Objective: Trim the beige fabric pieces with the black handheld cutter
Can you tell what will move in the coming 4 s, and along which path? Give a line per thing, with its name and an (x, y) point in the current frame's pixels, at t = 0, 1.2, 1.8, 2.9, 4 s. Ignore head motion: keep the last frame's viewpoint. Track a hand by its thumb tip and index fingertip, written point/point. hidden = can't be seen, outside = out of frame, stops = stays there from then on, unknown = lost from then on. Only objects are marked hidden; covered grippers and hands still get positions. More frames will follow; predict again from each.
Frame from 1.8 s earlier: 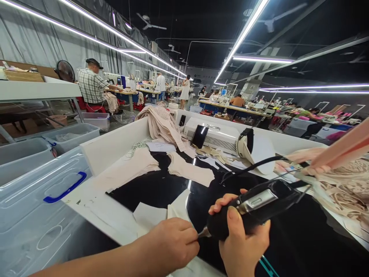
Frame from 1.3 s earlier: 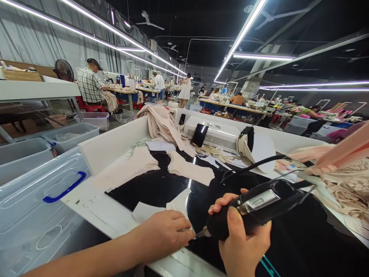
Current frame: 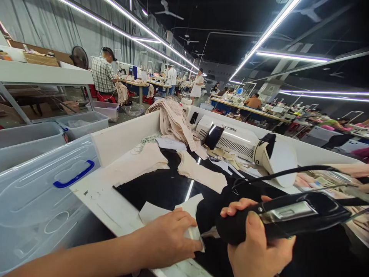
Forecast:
black handheld cutter: (280, 218) (293, 236) (279, 221) (271, 217) (259, 206)
beige fabric piece: (182, 217) (191, 250) (190, 248) (187, 247) (184, 240)
left hand: (196, 255)/(200, 249) (195, 255)/(195, 249) (187, 250)/(194, 248) (189, 226)/(192, 229) (181, 241)/(188, 233)
right hand: (244, 205)/(265, 198) (254, 221)/(272, 213) (246, 211)/(262, 204) (239, 208)/(255, 202) (232, 196)/(246, 194)

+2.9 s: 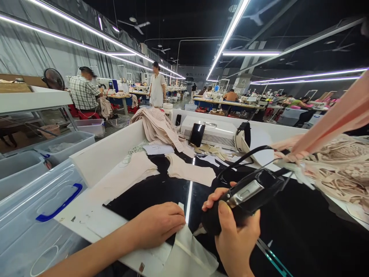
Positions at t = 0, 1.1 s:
black handheld cutter: (243, 198) (233, 191)
left hand: (184, 226)/(188, 229) (180, 244)/(185, 234)
right hand: (218, 196)/(231, 188) (211, 187)/(224, 183)

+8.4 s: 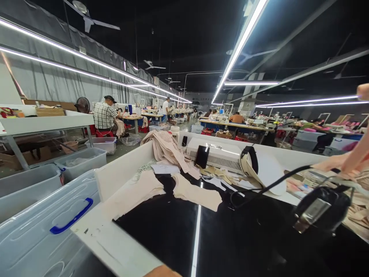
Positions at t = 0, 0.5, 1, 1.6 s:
beige fabric piece: hidden hidden (194, 200) (192, 190)

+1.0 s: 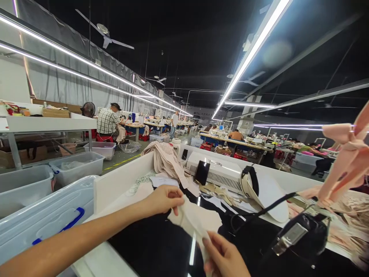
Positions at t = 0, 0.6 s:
beige fabric piece: (195, 221) (191, 209)
left hand: (189, 205)/(183, 205) (177, 207)/(181, 208)

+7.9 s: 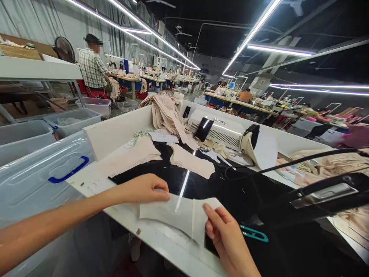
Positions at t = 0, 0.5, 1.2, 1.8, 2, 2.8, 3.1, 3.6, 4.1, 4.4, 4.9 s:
black handheld cutter: (314, 200) (314, 200) (314, 200) (317, 193) (308, 195) (275, 182) (261, 173) (264, 176) (262, 176) (262, 177) (266, 176)
beige fabric piece: (182, 215) (189, 204) (181, 205) (180, 207) (182, 209) (184, 207) (184, 207) (180, 204) stops
left hand: (170, 197)/(166, 201) (177, 202)/(171, 203) (194, 215)/(196, 216) (195, 222)/(196, 223) (197, 227)/(200, 225) outside (207, 257)/(218, 263) (204, 213)/(200, 216) (202, 217)/(204, 215) (200, 219)/(204, 217) (198, 220)/(207, 213)
right hand: (204, 203)/(206, 213) (204, 223)/(194, 214) unknown

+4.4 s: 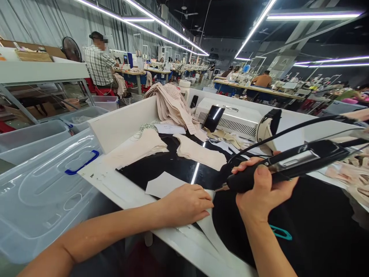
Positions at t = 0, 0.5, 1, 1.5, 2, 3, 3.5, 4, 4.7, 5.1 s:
black handheld cutter: (285, 167) (291, 165) (291, 169) (286, 164) (289, 167) (296, 166) (290, 162) (290, 165) (293, 163) (298, 164)
left hand: (209, 212)/(213, 210) (207, 213)/(216, 206) (206, 213)/(216, 205) (207, 213)/(215, 204) (208, 213)/(215, 204) (208, 213)/(217, 205) (203, 210)/(215, 201) stops
right hand: (257, 163)/(279, 158) (258, 162)/(273, 161) (258, 163)/(274, 161) (256, 163)/(274, 159) (257, 163)/(276, 160) (257, 162)/(273, 164) (253, 162)/(264, 165) (255, 163)/(267, 165) (261, 163)/(276, 165) (261, 163)/(277, 164)

